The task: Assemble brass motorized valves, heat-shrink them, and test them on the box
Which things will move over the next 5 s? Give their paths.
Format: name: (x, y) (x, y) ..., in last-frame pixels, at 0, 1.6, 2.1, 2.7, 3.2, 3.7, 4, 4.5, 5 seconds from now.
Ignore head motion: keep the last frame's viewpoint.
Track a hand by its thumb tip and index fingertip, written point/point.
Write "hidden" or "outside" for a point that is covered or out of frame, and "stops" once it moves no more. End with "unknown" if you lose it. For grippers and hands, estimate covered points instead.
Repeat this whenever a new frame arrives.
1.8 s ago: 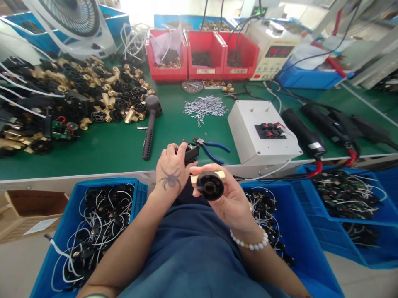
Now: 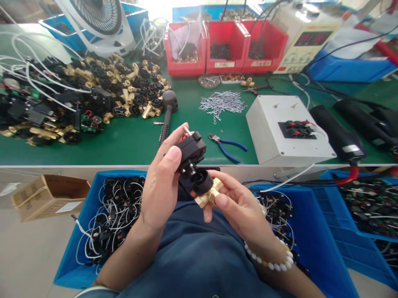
brass valve body with black collar: (207, 190) (234, 191) (229, 186) (227, 189) (228, 200) (240, 198) (216, 170) (205, 161) (206, 167)
black valve actuator with cable: (190, 151) (221, 160) (214, 158) (211, 156) (216, 162) (230, 164) (206, 148) (193, 146) (194, 147)
left hand: (174, 144)/(187, 127) (235, 202)/(218, 154) (230, 195)/(209, 155) (228, 196)/(201, 151) (231, 204)/(203, 157) (240, 201)/(221, 157) (216, 175)/(200, 146) (204, 166)/(187, 143) (207, 173)/(187, 141)
right hand: (212, 194)/(200, 174) (260, 140)/(219, 137) (251, 134)/(216, 140) (265, 107)/(264, 103) (273, 105)/(271, 103) (283, 150)/(229, 140) (225, 124)/(211, 131) (218, 126)/(212, 127) (209, 118)/(204, 117)

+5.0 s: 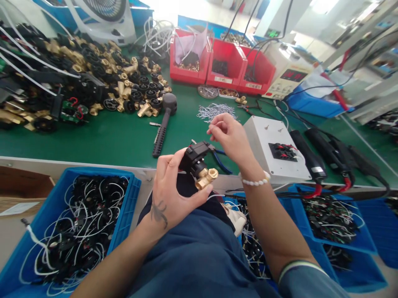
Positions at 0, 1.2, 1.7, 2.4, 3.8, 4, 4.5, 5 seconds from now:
brass valve body with black collar: (205, 177) (220, 193) (219, 195) (188, 191) (200, 168) stops
black valve actuator with cable: (195, 155) (207, 166) (207, 167) (178, 169) (192, 153) stops
dark gray mallet: (165, 119) (165, 119) (165, 119) (165, 119) (229, 138) (302, 93) (218, 149) (246, 132)
small metal retaining pin: (210, 129) (219, 173) (213, 178) (182, 175) (196, 155) stops
left hand: (205, 182)/(189, 149) (219, 197)/(206, 154) (222, 199)/(206, 157) (186, 194)/(173, 161) (200, 172)/(191, 144) stops
right hand: (209, 127)/(204, 126) (230, 163)/(217, 164) (225, 167)/(216, 175) (183, 146)/(184, 138) (240, 155)/(260, 171) (289, 128)/(269, 151) (233, 158)/(255, 172) (239, 152)/(256, 168)

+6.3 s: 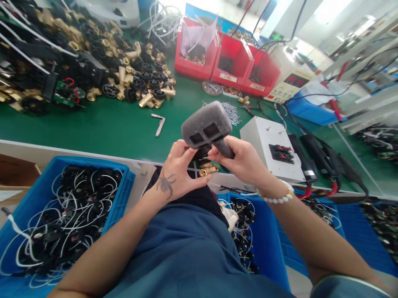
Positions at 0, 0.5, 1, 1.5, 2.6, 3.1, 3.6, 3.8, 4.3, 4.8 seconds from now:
black valve actuator with cable: (201, 154) (200, 158) (203, 148) (202, 147) (201, 147) (204, 147) (200, 147) (204, 146) (200, 150) (203, 146)
dark gray mallet: (211, 132) (207, 141) (303, 106) (319, 115) (228, 149) (271, 134) (254, 134) (248, 134) (212, 133) (319, 118)
left hand: (207, 174)/(206, 148) (208, 174)/(206, 151) (207, 171)/(201, 155) (206, 171)/(200, 157) stops
right hand: (211, 154)/(217, 158) (211, 155)/(216, 158) (251, 141)/(252, 147) (310, 132)/(272, 166) (262, 146)/(258, 176) (266, 143)/(261, 176) unknown

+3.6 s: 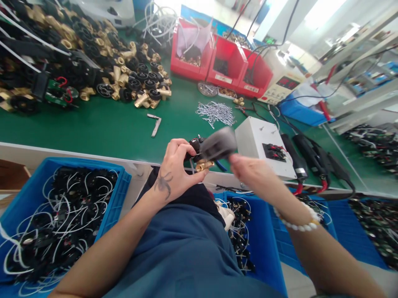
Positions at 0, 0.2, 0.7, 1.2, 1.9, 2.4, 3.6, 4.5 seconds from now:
dark gray mallet: (247, 134) (242, 134) (208, 133) (308, 118) (296, 125) (221, 151) (278, 126) (226, 147)

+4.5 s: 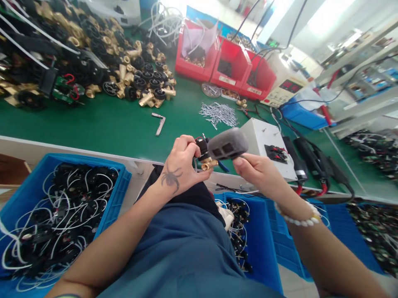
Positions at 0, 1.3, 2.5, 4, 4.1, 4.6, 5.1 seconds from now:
dark gray mallet: (230, 147) (221, 144) (274, 128) (233, 140) (222, 148) (268, 129) (227, 126)
right hand: (225, 159)/(236, 173) (212, 161)/(215, 156) (254, 141)/(253, 163) (239, 143)/(251, 164) (226, 152)/(247, 168) (241, 142)/(250, 164) (217, 132)/(218, 124)

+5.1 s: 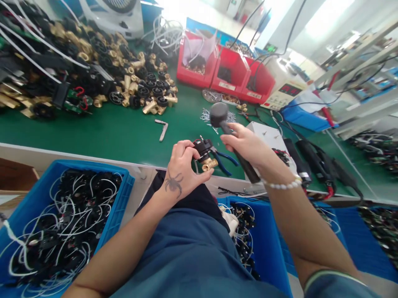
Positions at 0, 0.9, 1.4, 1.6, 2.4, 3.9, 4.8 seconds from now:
dark gray mallet: (228, 132) (181, 119) stops
blue-handled cutting pliers: (223, 161) (220, 159) (304, 134) (229, 162) (270, 148) (261, 150) (234, 156)
right hand: (219, 138)/(219, 130) (214, 165)/(218, 155) (254, 154)/(257, 143) (238, 163)/(232, 159) (244, 157)/(239, 152) (243, 155)/(237, 151) (226, 164)/(219, 156)

